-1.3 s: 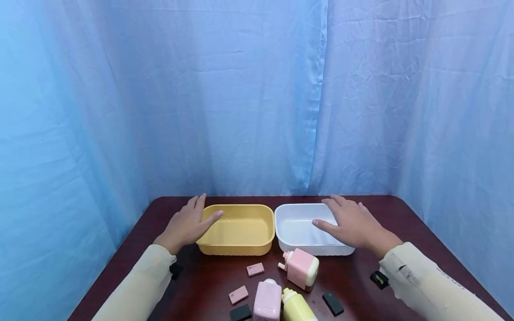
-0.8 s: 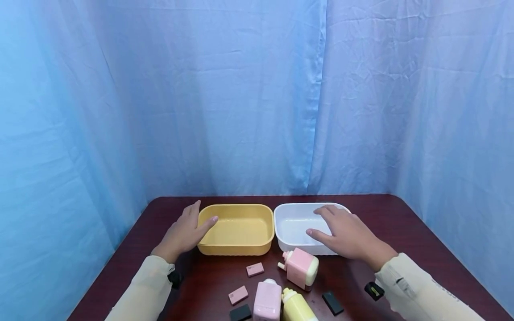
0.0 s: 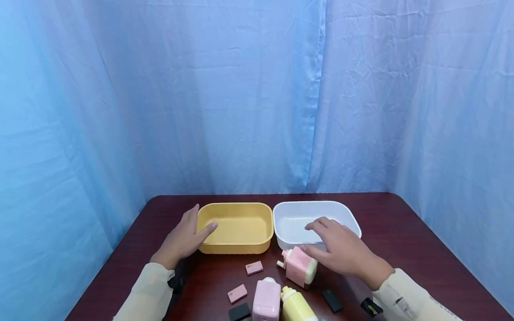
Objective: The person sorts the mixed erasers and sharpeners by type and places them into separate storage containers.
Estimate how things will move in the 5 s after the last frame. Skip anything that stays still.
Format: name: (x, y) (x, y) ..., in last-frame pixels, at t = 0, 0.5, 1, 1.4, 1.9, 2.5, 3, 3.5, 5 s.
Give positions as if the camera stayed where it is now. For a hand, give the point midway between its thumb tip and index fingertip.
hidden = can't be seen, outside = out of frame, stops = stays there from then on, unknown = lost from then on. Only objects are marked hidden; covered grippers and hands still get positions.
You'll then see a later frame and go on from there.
pink and cream pencil sharpener: (300, 266) (300, 266) (300, 266) (300, 265) (300, 264) (299, 262) (294, 254) (286, 242) (250, 222)
left hand: (211, 213) (213, 220) (212, 225) (213, 225) (212, 225) (216, 226) stops
right hand: (307, 237) (305, 243) (303, 251) (301, 258) (300, 259) (301, 257) (296, 249) (287, 236) (253, 217)

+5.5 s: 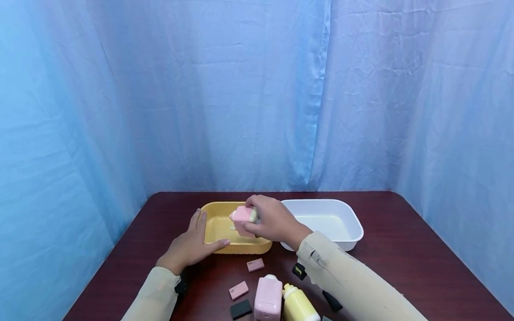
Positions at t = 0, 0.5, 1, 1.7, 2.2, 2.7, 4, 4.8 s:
pink and cream pencil sharpener: hidden (235, 218) (231, 221) (228, 225) (227, 227) (226, 227) (229, 228) (231, 229)

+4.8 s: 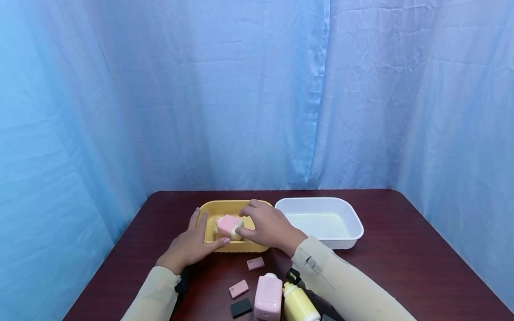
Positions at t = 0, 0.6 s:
right hand: (243, 222) (255, 222)

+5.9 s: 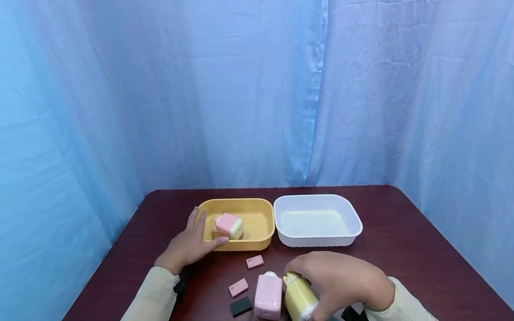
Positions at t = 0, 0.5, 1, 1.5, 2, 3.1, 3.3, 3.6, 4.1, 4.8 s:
yellow pencil sharpener: (300, 296) (300, 288) (299, 281) (296, 269) (292, 259) (278, 234) (276, 231) (274, 227) (269, 222) (264, 216)
right hand: (299, 298) (302, 284) (302, 278) (297, 266) (293, 254) (279, 229) (276, 226) (274, 222) (270, 219) (263, 214)

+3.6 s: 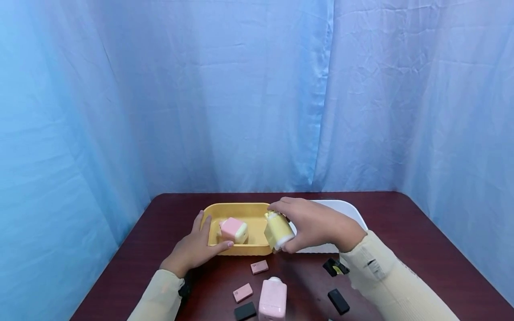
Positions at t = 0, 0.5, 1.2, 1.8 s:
yellow pencil sharpener: (279, 231) (274, 226) (268, 220) (265, 217)
right hand: (279, 226) (274, 222) (268, 217) (265, 215)

